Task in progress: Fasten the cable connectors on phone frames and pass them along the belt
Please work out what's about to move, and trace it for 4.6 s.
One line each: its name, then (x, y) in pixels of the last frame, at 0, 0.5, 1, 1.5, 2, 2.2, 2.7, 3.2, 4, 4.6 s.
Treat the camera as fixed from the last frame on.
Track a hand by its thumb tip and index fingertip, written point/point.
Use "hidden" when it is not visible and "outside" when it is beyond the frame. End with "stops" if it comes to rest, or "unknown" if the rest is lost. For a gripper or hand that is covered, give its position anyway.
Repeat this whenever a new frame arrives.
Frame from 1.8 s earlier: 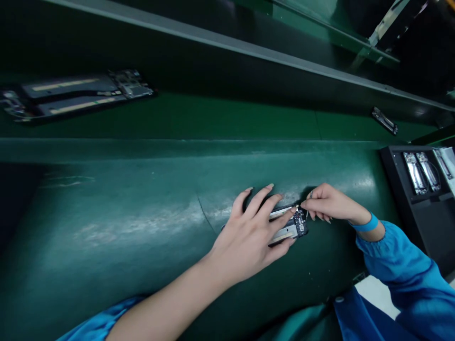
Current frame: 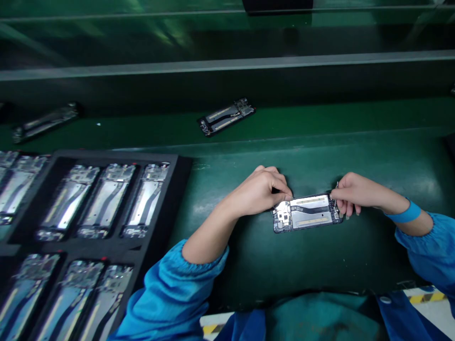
black phone frame with silver plate: (306, 212) (306, 213) (307, 213) (307, 213) (307, 213) (308, 214) (307, 212) (319, 209) (320, 206) (319, 200)
left hand: (288, 196)/(292, 202) (291, 196)/(292, 202) (292, 197)/(293, 202) (295, 196)/(295, 202) (295, 197)/(294, 202) (302, 194)/(303, 201) (323, 187)/(324, 193) (325, 193)/(325, 193) (326, 188)/(326, 192) (306, 195)/(308, 194)
right hand: (334, 199)/(339, 210) (333, 199)/(338, 211) (332, 198)/(338, 210) (333, 198)/(338, 211) (333, 198)/(338, 211) (333, 197)/(338, 210) (330, 197)/(337, 207) (339, 193)/(331, 198) (338, 188)/(338, 196) (340, 183)/(339, 192)

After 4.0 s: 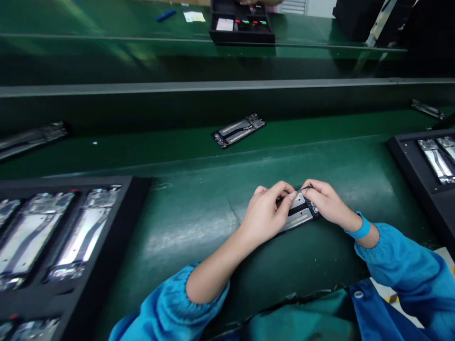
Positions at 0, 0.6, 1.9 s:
left hand: (292, 194)/(294, 198) (275, 203)/(278, 202) (165, 219)/(160, 225)

